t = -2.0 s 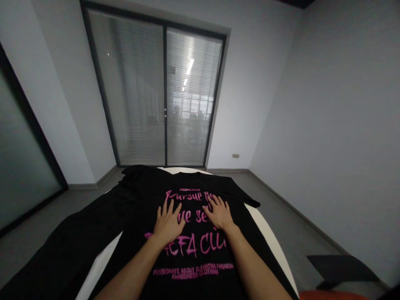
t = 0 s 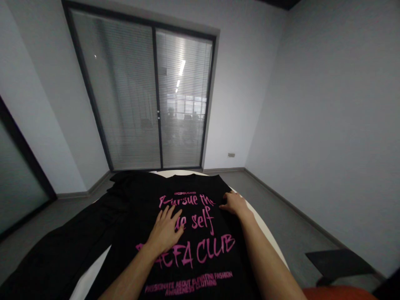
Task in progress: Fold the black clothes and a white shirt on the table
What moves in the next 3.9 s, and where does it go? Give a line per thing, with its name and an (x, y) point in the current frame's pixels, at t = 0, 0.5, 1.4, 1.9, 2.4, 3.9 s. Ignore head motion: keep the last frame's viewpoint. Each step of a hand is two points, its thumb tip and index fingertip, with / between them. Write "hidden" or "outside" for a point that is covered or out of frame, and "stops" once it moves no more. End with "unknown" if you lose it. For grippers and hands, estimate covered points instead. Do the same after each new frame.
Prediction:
right hand: (221, 206)/(224, 200) (212, 196)/(216, 197) (216, 181)/(217, 182) (208, 189)/(213, 179) (208, 197)/(212, 191) (215, 207)/(219, 196)

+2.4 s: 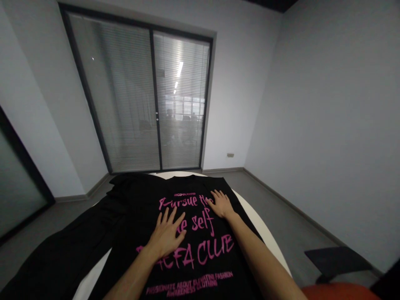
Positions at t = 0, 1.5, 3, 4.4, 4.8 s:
black T-shirt with pink lettering: (188, 242) (188, 242) (180, 240) (181, 247) (178, 249)
right hand: (207, 198)/(211, 191) (214, 207)/(219, 197) (198, 200)/(195, 187) (222, 279)/(208, 248) outside/(197, 266)

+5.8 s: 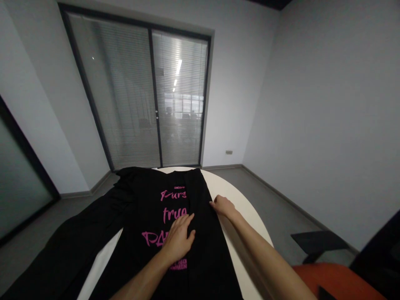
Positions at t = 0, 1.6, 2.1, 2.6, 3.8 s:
right hand: (210, 202)/(214, 204) (207, 200)/(207, 195) (187, 195)/(192, 192) (185, 191)/(185, 191) (208, 185)/(205, 181)

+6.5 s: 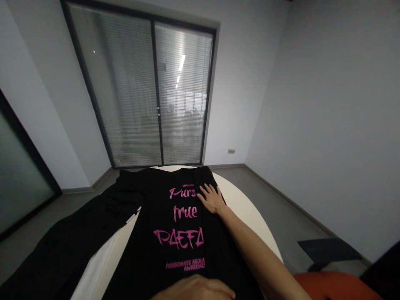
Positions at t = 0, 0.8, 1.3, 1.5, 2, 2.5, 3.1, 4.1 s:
right hand: (198, 194)/(200, 187) (192, 196)/(196, 190) (189, 201)/(191, 194) (189, 200)/(191, 194) (189, 200)/(191, 194) (189, 200)/(191, 195) (188, 201)/(190, 194) (174, 223)/(173, 206)

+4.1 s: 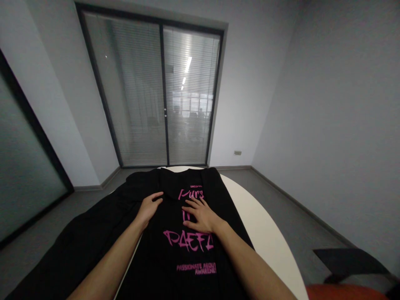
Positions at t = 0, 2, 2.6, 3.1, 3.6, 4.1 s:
black T-shirt with pink lettering: (192, 232) (192, 232) (190, 229) (193, 228) (204, 229) (205, 230)
left hand: (161, 199)/(163, 193) (161, 200)/(162, 191) (165, 203)/(161, 202) (164, 208)/(159, 205) (188, 236)/(184, 226) (189, 245)/(189, 236)

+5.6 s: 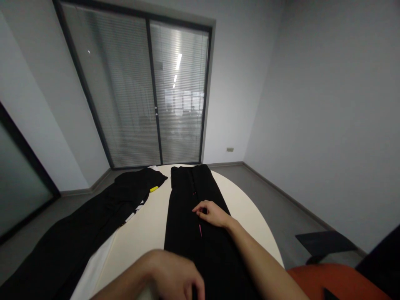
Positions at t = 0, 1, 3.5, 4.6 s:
black T-shirt with pink lettering: (200, 227) (198, 227) (189, 227) (190, 229)
right hand: (198, 214)/(192, 213) (216, 200)/(213, 192) (211, 199)/(208, 195) (203, 212)/(198, 213)

